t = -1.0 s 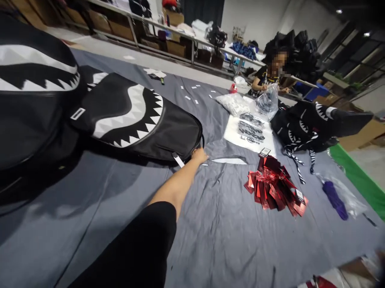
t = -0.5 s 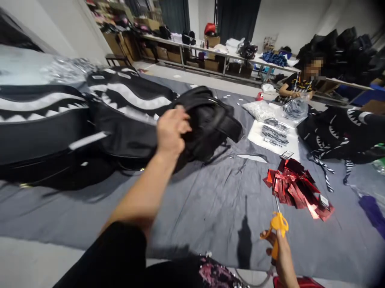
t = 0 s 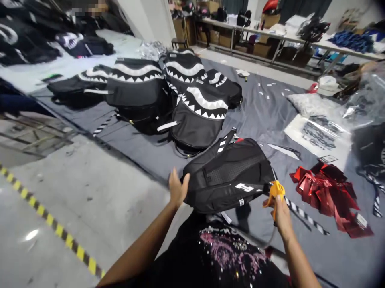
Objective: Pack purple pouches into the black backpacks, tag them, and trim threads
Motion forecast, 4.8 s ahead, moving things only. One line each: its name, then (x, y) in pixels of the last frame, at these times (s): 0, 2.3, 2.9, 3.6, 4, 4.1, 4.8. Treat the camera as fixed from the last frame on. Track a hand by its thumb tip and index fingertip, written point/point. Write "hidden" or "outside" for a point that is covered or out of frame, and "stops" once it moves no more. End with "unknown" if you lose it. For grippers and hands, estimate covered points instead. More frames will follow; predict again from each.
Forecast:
black shark-mouth backpack: (229, 176) (236, 168) stops
orange air blow gun: hidden (279, 200) (248, 253) (238, 226) (237, 236) (235, 234) (203, 248)
left hand: (189, 173)/(180, 166) (228, 177)/(233, 184) unknown

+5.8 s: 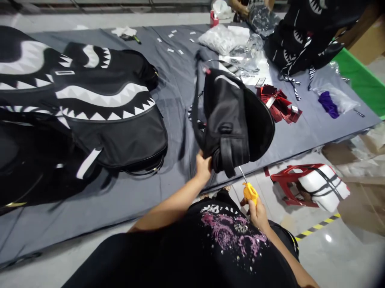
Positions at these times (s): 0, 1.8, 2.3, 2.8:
black shark-mouth backpack: (233, 122) (210, 126) (206, 133) (207, 132)
orange air blow gun: (250, 194) (238, 173) (253, 167) (266, 161)
left hand: (215, 152)/(215, 142) (220, 128)/(218, 131) (217, 128)/(216, 135) (224, 132)/(222, 139)
right hand: (251, 200)/(247, 194) (239, 173)/(240, 171) (246, 144)/(252, 142) (263, 169)/(268, 170)

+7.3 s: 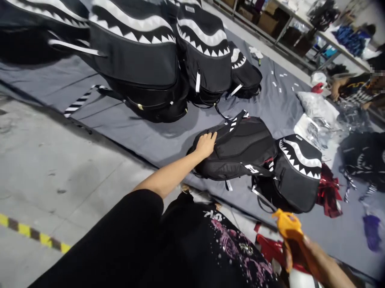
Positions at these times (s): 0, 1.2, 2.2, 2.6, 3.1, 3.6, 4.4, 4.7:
black shark-mouth backpack: (236, 149) (226, 153) (237, 155) (238, 154) (237, 152) (237, 148) (234, 147) (248, 143)
orange air blow gun: hidden (284, 158) (250, 219) (229, 211) (231, 202) (225, 213) (203, 212) (216, 237)
left hand: (218, 141)/(217, 132) (231, 184)/(233, 162) (202, 146)/(205, 149) (212, 142)/(219, 157) (211, 144)/(217, 160) (210, 138)/(220, 153) (208, 183)/(227, 182) (233, 157)/(248, 143)

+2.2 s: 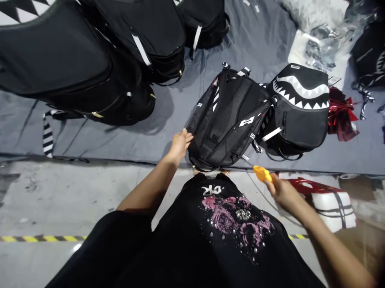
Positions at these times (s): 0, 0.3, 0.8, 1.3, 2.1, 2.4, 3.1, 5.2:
black shark-mouth backpack: (229, 120) (228, 118) (226, 117) (225, 112) (221, 112) (232, 99) (229, 112) (212, 101)
orange air blow gun: (262, 174) (241, 175) (240, 167) (237, 178) (219, 184) (235, 199) (239, 174) (250, 169)
left hand: (186, 127)/(193, 128) (195, 118)/(212, 131) (194, 120)/(210, 134) (190, 115)/(210, 126) (211, 159)/(228, 152) (223, 124)/(231, 100) (204, 148)/(219, 135) (227, 95)/(221, 108)
right hand: (266, 179)/(266, 178) (238, 179)/(241, 176) (236, 172)/(237, 172) (234, 186)/(233, 187) (216, 189)/(218, 187) (230, 204)/(231, 195) (239, 179)/(237, 179) (247, 175)/(249, 176)

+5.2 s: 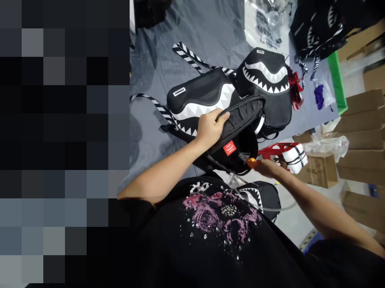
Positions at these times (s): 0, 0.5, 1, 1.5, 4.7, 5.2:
black shark-mouth backpack: (212, 118) (228, 113) (234, 116) (229, 114) (207, 124) (212, 123)
orange air blow gun: (251, 162) (234, 142) (237, 142) (247, 148) (272, 83) (271, 87)
left hand: (230, 112)/(223, 123) (246, 120)/(230, 128) (245, 119)/(227, 125) (251, 133)/(242, 133) (197, 144)/(192, 142) (195, 144)/(187, 142)
right hand: (251, 168)/(252, 168) (232, 147)/(234, 143) (236, 147)/(238, 144) (244, 150)/(241, 147) (274, 86)/(270, 91) (270, 86)/(267, 91)

